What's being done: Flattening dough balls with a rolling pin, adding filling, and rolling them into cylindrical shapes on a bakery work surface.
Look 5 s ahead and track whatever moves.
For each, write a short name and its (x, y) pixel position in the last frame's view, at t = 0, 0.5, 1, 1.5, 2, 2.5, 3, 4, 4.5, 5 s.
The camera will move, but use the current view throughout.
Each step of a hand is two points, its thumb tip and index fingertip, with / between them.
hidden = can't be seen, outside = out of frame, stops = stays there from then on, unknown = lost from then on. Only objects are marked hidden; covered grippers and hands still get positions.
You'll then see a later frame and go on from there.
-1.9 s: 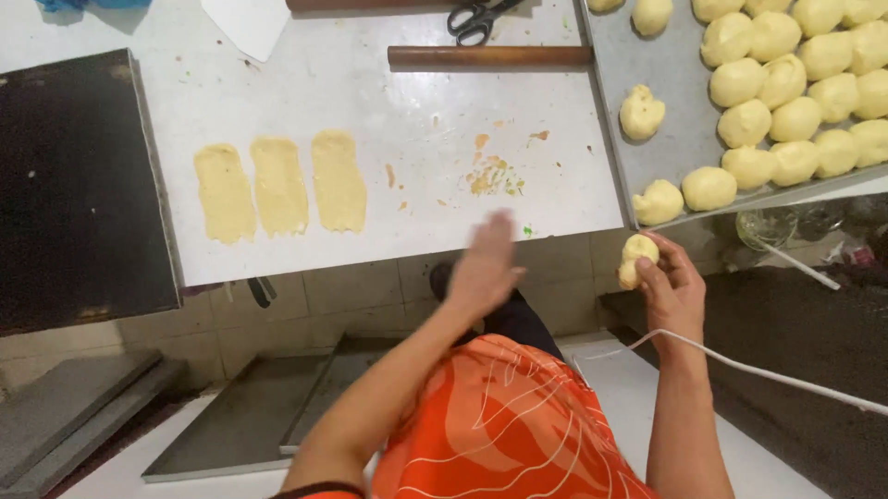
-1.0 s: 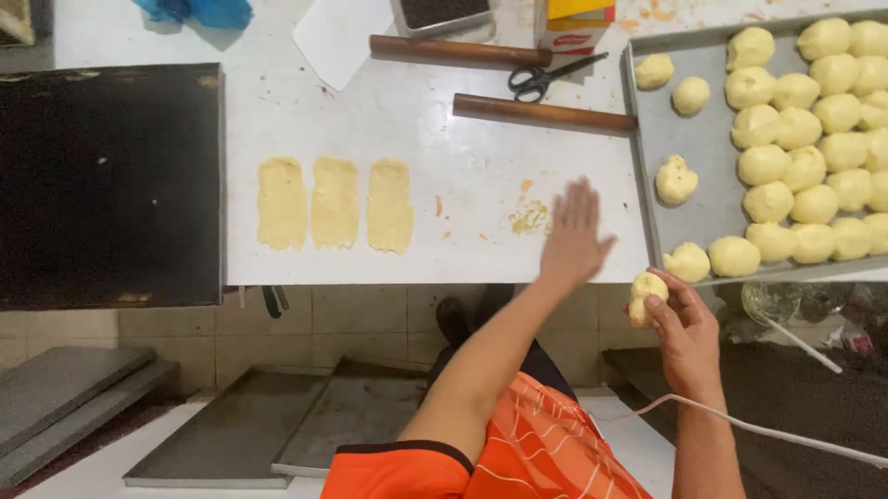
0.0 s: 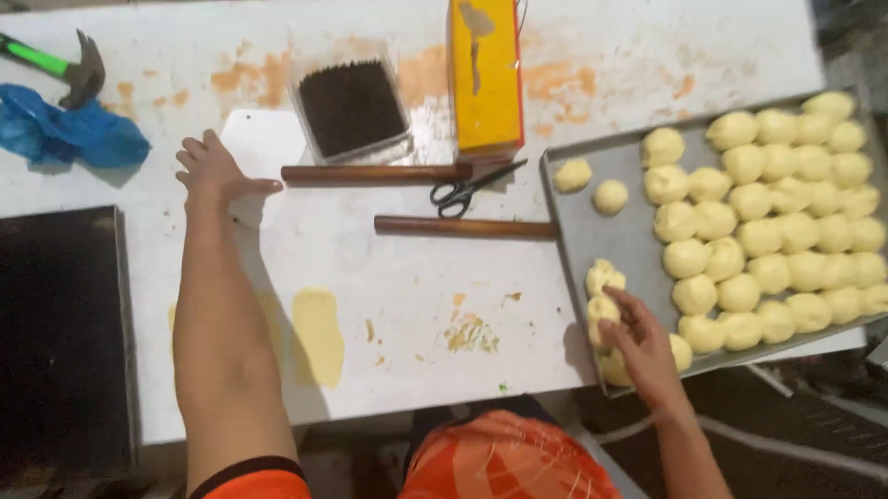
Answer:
white plastic dough scraper: (264, 147) (308, 289) (395, 329) (429, 342) (365, 346) (550, 340) stops
blue plastic bag: (69, 132) (69, 132) (69, 132) (69, 132) (69, 132) (69, 132) (69, 132) (69, 132) (81, 127) (236, 211)
yellow dough piece: (602, 319) (586, 305) (627, 393) (630, 421) (646, 443) (611, 405) (556, 371) (572, 329) (562, 370) (563, 421)
left hand: (282, 188)/(212, 143) (283, 299)/(256, 290) (389, 328)/(374, 321) (425, 347)/(402, 323) (354, 350)/(325, 335) (542, 362)/(511, 339) (418, 368)/(376, 335) (179, 256)/(144, 232) (59, 141)/(53, 122) unknown
right hand: (606, 320)/(604, 291) (593, 307)/(598, 276) (630, 408)/(641, 372) (636, 439)/(642, 406) (652, 459)/(658, 427) (612, 424)/(615, 394) (563, 390)/(560, 358) (570, 344)/(575, 320) (554, 376)/(562, 359) (566, 420)/(575, 403)

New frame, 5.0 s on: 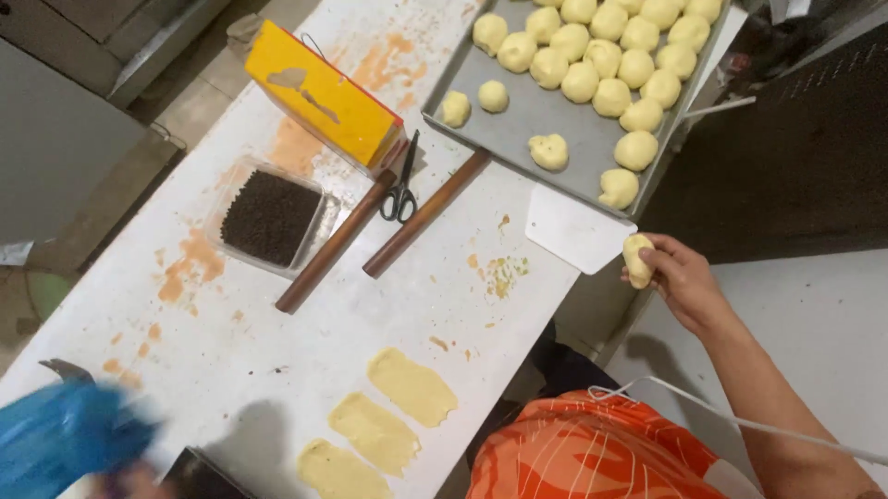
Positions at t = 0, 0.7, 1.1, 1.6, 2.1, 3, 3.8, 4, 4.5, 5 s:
white plastic dough scraper: (576, 229) (576, 229) (576, 229) (576, 229) (576, 229) (571, 222) (455, 173) stops
blue plastic bag: (287, 363) (499, 287) (510, 266) (215, 385) (208, 417) stops
yellow dough piece: (638, 259) (647, 193) (615, 193) (533, 250) (472, 299) stops
yellow dough piece: (455, 108) (455, 108) (455, 108) (455, 108) (455, 108) (455, 108) (455, 108) (455, 107) (514, 240) (503, 247)
right hand: (639, 251)/(632, 237) (653, 186)/(641, 181) (623, 193)/(610, 188) (535, 271)/(528, 240) (491, 281)/(492, 262) (617, 236)/(621, 244) (506, 105)/(490, 95) (475, 114)/(449, 112) (515, 244)/(505, 210) (520, 239)/(509, 224)

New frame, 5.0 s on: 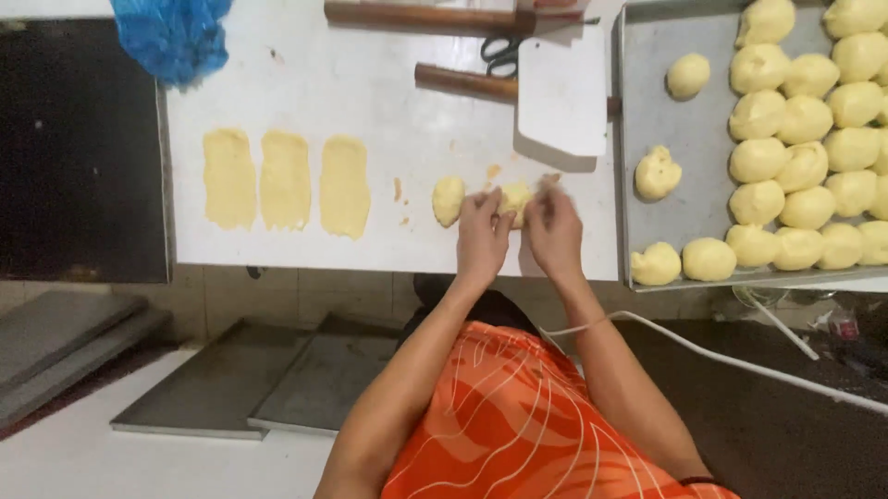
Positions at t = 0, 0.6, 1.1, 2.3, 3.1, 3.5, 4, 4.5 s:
white plastic dough scraper: (562, 96) (562, 96) (653, 83) (628, 43) stops
wooden rolling pin: (505, 90) (505, 90) (505, 90) (506, 185) (513, 160) (498, 140) (497, 202) (489, 278)
yellow dough piece: (447, 200) (463, 212) hidden (464, 199) stops
left hand: (506, 223)/(497, 202) (464, 218)/(440, 189) (496, 166)/(496, 126) (521, 251)/(520, 204) (450, 161)/(430, 129) (446, 161)/(431, 126) (462, 158)/(436, 122) (443, 280)/(428, 247)
right hand: (533, 214)/(542, 196) (521, 206)/(532, 184) (664, 155)/(661, 155) (549, 204)/(548, 181) (541, 162)/(545, 131) (541, 156)/(545, 126) (532, 168)/(551, 133) (514, 291)/(534, 262)

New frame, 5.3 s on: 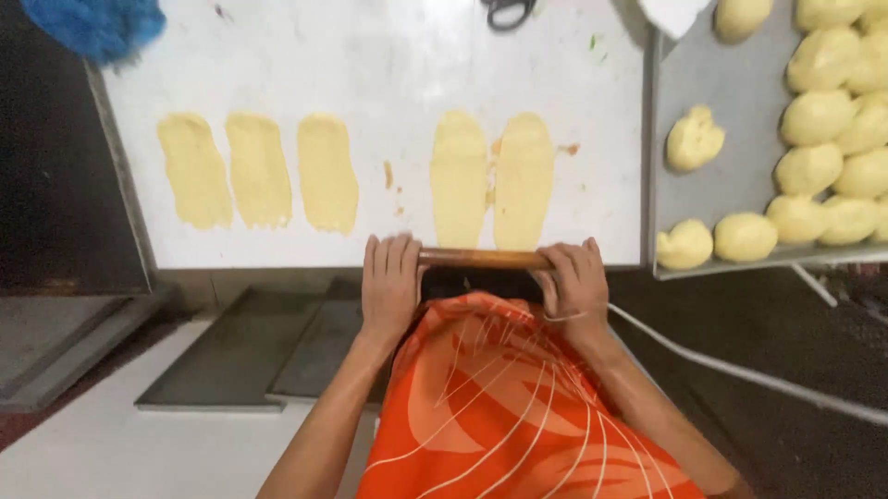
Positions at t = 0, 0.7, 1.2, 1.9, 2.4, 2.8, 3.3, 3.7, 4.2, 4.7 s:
wooden rolling pin: (488, 258) (501, 99) (496, 128) (499, 246) (574, 148) stops
yellow dough piece: (458, 179) (458, 179) (458, 179) (458, 179) (461, 186) (459, 204) (431, 277) (369, 224) (377, 174) (377, 174)
left hand: (431, 259)/(419, 232) (453, 72)/(423, 25) (453, 141)/(423, 103) (451, 267)/(416, 228) (447, 138)/(441, 116) (455, 145)/(449, 140) (406, 279)/(404, 262) (329, 223)/(318, 215) (366, 257)/(358, 234) (384, 275)/(388, 247)
right hand: (539, 267)/(551, 241) (551, 91)/(563, 41) (561, 130)/(562, 98) (541, 256)/(546, 230) (546, 203)/(550, 175) (465, 138)/(466, 116) (452, 294)/(450, 275) (397, 228)/(400, 222) (398, 268)/(397, 239) (386, 287)/(381, 237)

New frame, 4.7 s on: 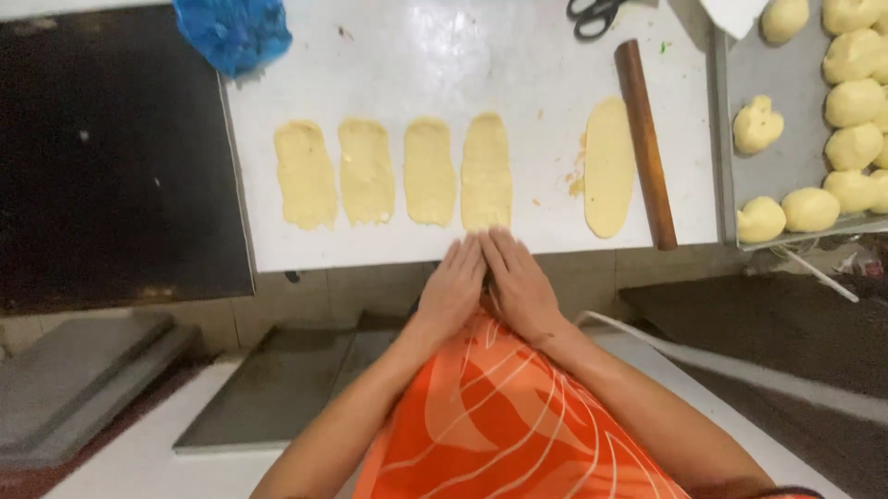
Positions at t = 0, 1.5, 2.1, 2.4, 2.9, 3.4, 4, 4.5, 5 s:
wooden rolling pin: (645, 144) (674, 154) (701, 154) stops
yellow dough piece: (608, 166) (608, 166) (619, 184) (652, 237) (573, 143) (547, 178) (550, 181) (542, 184) (553, 178)
left hand: (488, 269)/(491, 242) (582, 132)/(578, 112) (635, 138)/(630, 137) (661, 230)/(654, 222) (565, 178)/(556, 174) (548, 268)/(548, 242) (534, 151)/(527, 138) (530, 130)/(525, 124) (572, 177)/(545, 140)
right hand: (483, 285)/(482, 233) (686, 145)/(703, 117) (640, 141)/(641, 136) (677, 234)/(672, 233) (621, 180)/(618, 177) (555, 270)/(553, 237) (573, 150)/(578, 130) (565, 132)/(557, 120) (686, 206)/(702, 176)

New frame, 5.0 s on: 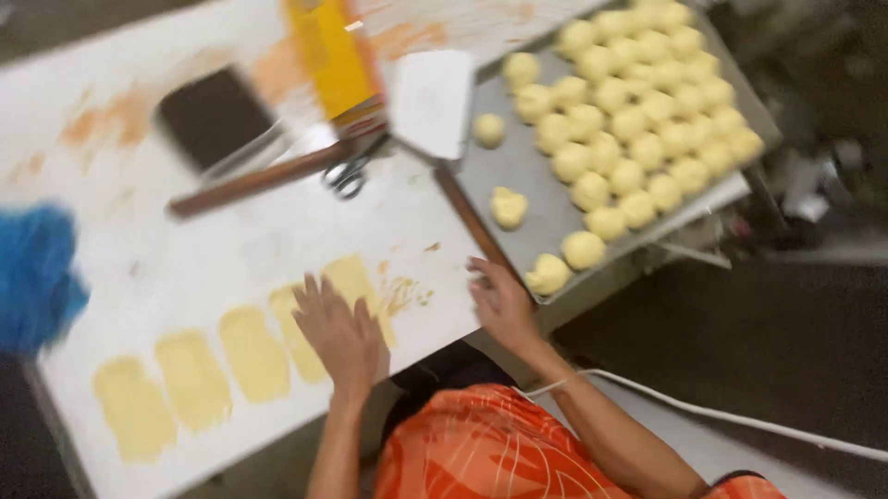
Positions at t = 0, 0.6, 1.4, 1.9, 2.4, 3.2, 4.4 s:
wooden rolling pin: (479, 231) (486, 242) (516, 176) (528, 180) stops
metal tray of dough balls: (610, 139) (623, 137) (635, 27) (629, 48) stops
yellow dough ball: (547, 274) (547, 274) (547, 274) (543, 155) (547, 114) (429, 265) (437, 267)
lumpy yellow dough ball: (508, 208) (508, 208) (508, 208) (508, 208) (508, 208) (508, 208) (503, 96)
left hand: (364, 301)/(328, 280) (516, 245)/(485, 223) (550, 187)/(508, 163) (566, 208)/(521, 195) (473, 272)/(449, 258) (437, 265)/(417, 257) (469, 275)/(448, 257)
right hand: (473, 284)/(473, 257) (632, 235)/(638, 228) (637, 119)/(650, 110) (563, 155)/(542, 134) (556, 130)/(536, 105) (446, 247)/(440, 236) (511, 101)/(508, 86)

